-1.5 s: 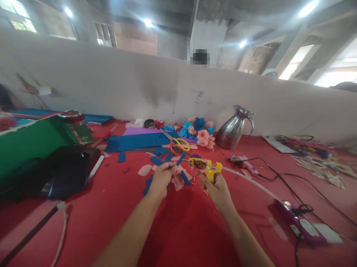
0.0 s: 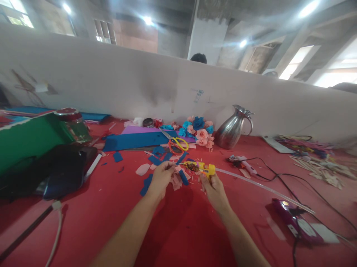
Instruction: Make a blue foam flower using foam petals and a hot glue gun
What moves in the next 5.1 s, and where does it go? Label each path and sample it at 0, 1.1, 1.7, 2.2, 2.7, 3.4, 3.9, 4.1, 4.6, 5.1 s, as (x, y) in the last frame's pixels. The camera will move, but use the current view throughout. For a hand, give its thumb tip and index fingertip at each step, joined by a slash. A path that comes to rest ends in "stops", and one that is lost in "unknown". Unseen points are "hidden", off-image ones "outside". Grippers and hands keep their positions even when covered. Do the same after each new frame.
yellow hot glue gun: (204, 170) (209, 167) (215, 169) stops
blue foam flower bud on a stick: (180, 159) (180, 151) (184, 155) (192, 161) (193, 161) (187, 157) (182, 156) (185, 159) (190, 164) (189, 160)
blue foam petal: (184, 177) (184, 177) (186, 171) (191, 170) (193, 171) (186, 173) (190, 170) (191, 170) (192, 171) (193, 167)
left hand: (178, 166)/(175, 169) (177, 163)/(175, 162) (181, 165)/(179, 165) (186, 168)/(185, 168) (186, 167)/(186, 168) (181, 166)/(182, 164) (183, 166)/(179, 163) (184, 168)/(181, 165) (185, 170)/(185, 167) (182, 171)/(183, 166)
right hand: (201, 174)/(201, 178) (209, 171)/(208, 169) (188, 169)/(188, 172) (192, 167)/(191, 169) (191, 167)/(192, 169) (190, 170)/(189, 173) (193, 167)/(189, 170) (192, 166)/(190, 169) (195, 166)/(192, 168) (198, 172)/(193, 167)

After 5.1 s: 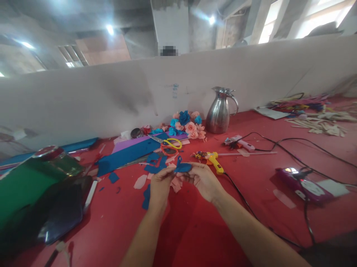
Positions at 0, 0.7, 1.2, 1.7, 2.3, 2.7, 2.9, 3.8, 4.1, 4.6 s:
blue foam flower bud on a stick: (179, 162) (181, 163) (178, 161) (177, 159) (175, 161) (173, 163) (173, 163) (172, 164) (172, 164) (173, 167)
blue foam petal: (184, 168) (182, 170) (176, 165) (176, 162) (173, 164) (170, 165) (169, 166) hidden hidden hidden
left hand: (176, 174)/(176, 169) (180, 173)/(180, 171) (182, 173)/(182, 173) (181, 172)/(174, 169) (176, 171)/(175, 171) (176, 171)/(174, 175) (176, 171)/(175, 172) (176, 171)/(173, 168) (177, 173)/(176, 171) (179, 176)/(179, 174)
right hand: (188, 171)/(182, 168) (181, 172)/(180, 168) (182, 170)/(182, 170) (179, 172)/(180, 173) (179, 172)/(178, 173) (179, 174)/(178, 176) (179, 174)/(178, 176) (179, 174)/(178, 177) (179, 175)/(178, 178) (181, 176)/(180, 181)

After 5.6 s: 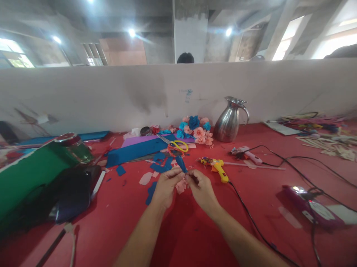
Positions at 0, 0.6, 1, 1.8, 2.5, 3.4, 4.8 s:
yellow hot glue gun: (218, 167) (217, 166) (218, 159) (199, 165) (197, 166) (211, 162) (217, 168)
blue foam flower bud on a stick: (181, 165) (178, 160) (177, 159) (174, 160) (173, 160) (174, 158) (193, 162)
left hand: (187, 175)/(185, 175) (180, 168)/(178, 171) (179, 169)/(178, 170) (176, 169)/(174, 169) (175, 168)/(174, 169) (175, 168)/(174, 169) (189, 172)/(190, 177)
right hand: (186, 176)/(185, 181) (219, 172)/(221, 167) (213, 167)/(214, 165) (194, 168)/(194, 172) (192, 171)/(194, 172) (205, 162)/(208, 170) (190, 170)/(190, 173)

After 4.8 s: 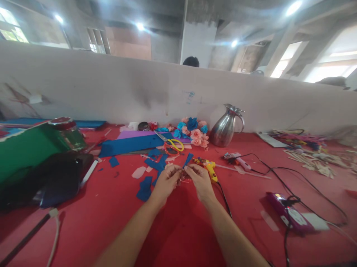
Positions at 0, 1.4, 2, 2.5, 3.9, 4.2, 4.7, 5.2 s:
blue foam flower bud on a stick: (188, 160) (186, 161) (111, 169) outside hidden (117, 192) (174, 153) (180, 159)
left hand: (183, 170)/(183, 175) (184, 171)/(184, 174) (110, 185)/(113, 186) outside outside (110, 214)/(114, 213) (176, 166)/(174, 168) (176, 174)/(172, 170)
right hand: (184, 167)/(183, 170) (182, 169)/(181, 169) (126, 188)/(125, 183) (78, 169)/(75, 174) (184, 171)/(185, 186) unknown

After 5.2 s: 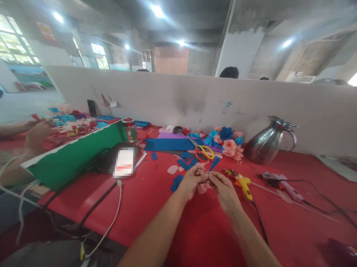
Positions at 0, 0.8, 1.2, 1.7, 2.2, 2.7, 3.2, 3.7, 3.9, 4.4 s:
blue foam flower bud on a stick: (214, 163) (206, 164) (205, 161) (206, 162) (205, 166) (206, 170) (208, 170) (207, 167) stops
left hand: (210, 176)/(205, 172) (210, 173)/(208, 173) (208, 171)/(208, 170) (209, 172)/(208, 171) (209, 174)/(208, 175) (210, 176)/(213, 176) (209, 176)/(212, 169) (209, 173)/(211, 171) stops

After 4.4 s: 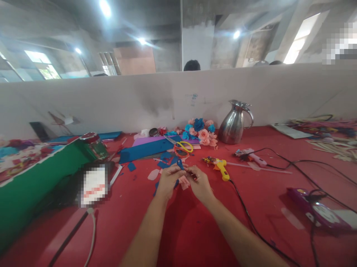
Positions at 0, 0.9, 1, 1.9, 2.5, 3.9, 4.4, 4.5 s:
blue foam flower bud on a stick: (180, 165) (156, 153) (155, 153) (112, 158) (152, 156) (163, 158) (173, 157) (169, 160)
blue foam petal: hidden hidden hidden (172, 184) (184, 173) (197, 194) stops
left hand: (186, 171)/(187, 169) (166, 159)/(165, 162) (162, 158)/(162, 161) (122, 160)/(125, 164) (160, 158)/(161, 161) (169, 160)/(169, 161) (179, 166)/(177, 165) (181, 168)/(178, 166)
right hand: (186, 172)/(182, 172) (195, 165)/(193, 167) (196, 164)/(194, 168) (184, 186)/(178, 185) (187, 172)/(187, 171) (193, 188)/(188, 191) (202, 194)/(200, 191) (203, 193)/(200, 192)

